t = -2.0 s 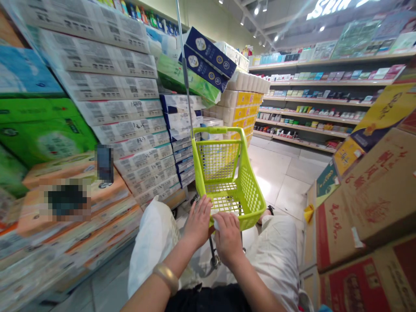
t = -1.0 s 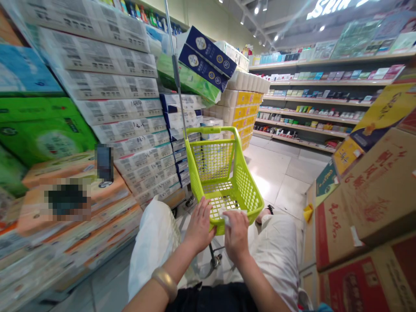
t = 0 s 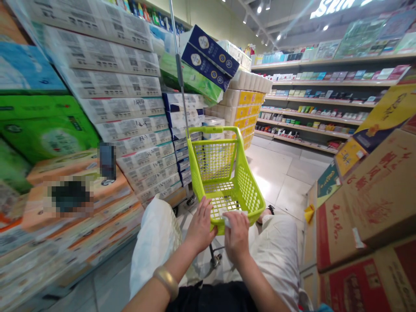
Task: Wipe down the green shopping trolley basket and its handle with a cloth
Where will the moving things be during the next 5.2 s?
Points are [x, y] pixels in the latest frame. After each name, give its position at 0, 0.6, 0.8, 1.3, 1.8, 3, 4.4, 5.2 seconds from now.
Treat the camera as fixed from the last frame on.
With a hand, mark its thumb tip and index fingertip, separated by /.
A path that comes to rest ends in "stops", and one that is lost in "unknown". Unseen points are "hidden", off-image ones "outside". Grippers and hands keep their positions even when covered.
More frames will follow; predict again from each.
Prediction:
white wiping cloth: [227, 220] [222, 223] [244, 211] [237, 214] [229, 218] [245, 213] [220, 226] [234, 203]
left hand: [212, 226]/[215, 208] [213, 226]/[215, 208] [210, 227]/[214, 210] [212, 227]/[214, 210] [212, 227]/[214, 210] [210, 229]/[213, 211] [215, 236]/[214, 229] [216, 234]/[213, 232]
right hand: [229, 224]/[223, 215] [226, 227]/[219, 218] [245, 217]/[240, 208] [240, 219]/[235, 211] [233, 223]/[227, 215] [246, 217]/[242, 212] [225, 236]/[216, 228] [236, 210]/[230, 207]

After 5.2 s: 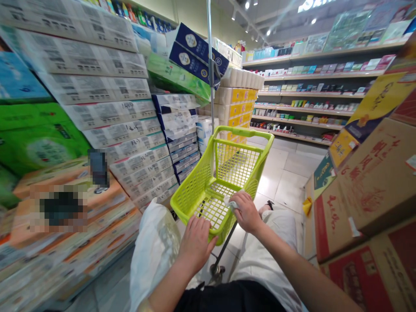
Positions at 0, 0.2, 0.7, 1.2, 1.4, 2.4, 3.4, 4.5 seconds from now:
white wiping cloth: [231, 202] [218, 227] [218, 226] [217, 227] [228, 206] [225, 210] [225, 213] [228, 206]
right hand: [233, 209]/[227, 206] [223, 236]/[215, 232] [223, 233]/[217, 229] [222, 233]/[215, 230] [229, 212]/[224, 210] [226, 215]/[222, 213] [226, 216]/[222, 215] [227, 212]/[224, 211]

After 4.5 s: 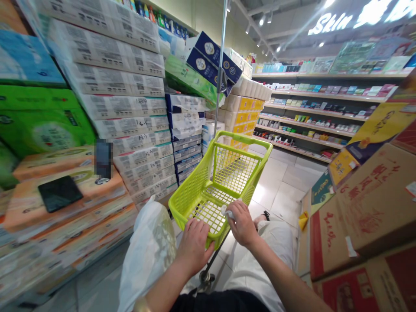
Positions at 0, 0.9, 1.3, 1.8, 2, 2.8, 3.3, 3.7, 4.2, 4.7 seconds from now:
white wiping cloth: [229, 211] [230, 207] [226, 217] [230, 209] [233, 204] [229, 211] [239, 203] [225, 213] stops
left hand: [211, 241]/[210, 236] [210, 240]/[210, 236] [210, 241]/[209, 237] [210, 240]/[210, 237] [209, 239]/[209, 236] [209, 235]/[213, 214] [207, 236]/[212, 222] [207, 236]/[212, 221] stops
right hand: [228, 217]/[225, 216] [230, 212]/[227, 212] [226, 222]/[222, 221] [230, 215]/[226, 213] [234, 207]/[230, 206] [230, 213]/[226, 208] [239, 206]/[235, 202] [228, 220]/[222, 213] stops

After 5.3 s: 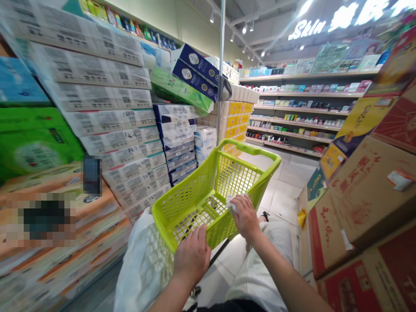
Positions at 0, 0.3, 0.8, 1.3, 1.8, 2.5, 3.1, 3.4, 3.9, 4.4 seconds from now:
green shopping trolley: [213, 197] [212, 196] [212, 197] [212, 195] [212, 197] [211, 196] [213, 193] [216, 190] [219, 186] [217, 185]
white wiping cloth: [232, 205] [215, 218] [217, 216] [219, 213] [224, 208] [212, 223] [218, 211] [227, 195] [238, 185] [230, 187]
left hand: [202, 244]/[205, 227] [202, 243]/[205, 226] [202, 242]/[205, 225] [201, 241]/[204, 225] [201, 242]/[204, 225] [200, 242]/[204, 226] [200, 233]/[203, 221] [199, 224]/[200, 213] [197, 208]/[200, 207] [193, 204]/[195, 205]
right hand: [233, 210]/[227, 204] [220, 227]/[212, 220] [222, 223]/[215, 218] [224, 220]/[215, 214] [227, 213]/[221, 210] [215, 223]/[210, 220] [219, 214]/[215, 211] [227, 197]/[224, 196] [237, 188]/[233, 186] [231, 190]/[227, 188]

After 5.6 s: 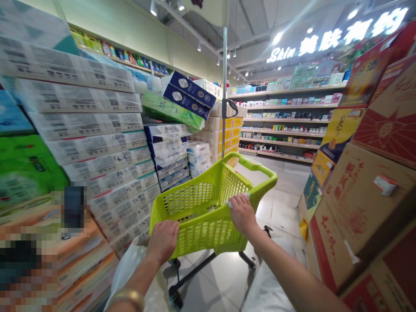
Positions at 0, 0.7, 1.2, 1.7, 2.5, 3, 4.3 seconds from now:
white wiping cloth: [231, 203] [234, 200] [247, 193] [242, 196] [226, 206] [241, 198] [236, 199]
left hand: [178, 228]/[182, 225] [197, 237]/[201, 216] [196, 240]/[199, 217] stops
right hand: [233, 206]/[227, 204] [235, 206]/[228, 201] [251, 201]/[243, 191] [245, 203]/[238, 195] [231, 213]/[222, 205] [245, 203]/[237, 195] [240, 206]/[233, 198]

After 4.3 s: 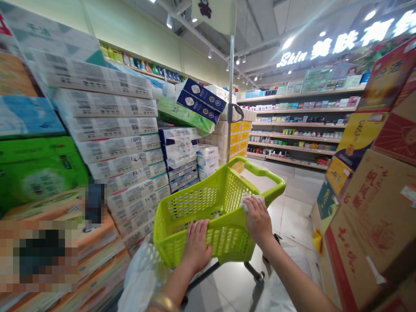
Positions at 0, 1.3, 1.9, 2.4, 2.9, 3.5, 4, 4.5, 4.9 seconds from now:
white wiping cloth: [246, 203] [236, 206] [238, 202] [249, 197] [242, 200] [245, 199] [235, 204] [222, 211] [229, 210]
right hand: [250, 210]/[242, 201] [239, 213]/[232, 206] [242, 210]/[234, 203] [253, 203]/[246, 195] [247, 209]/[238, 201] [249, 207]/[240, 198] [241, 212]/[232, 204] [228, 219]/[218, 213] [237, 215]/[227, 209]

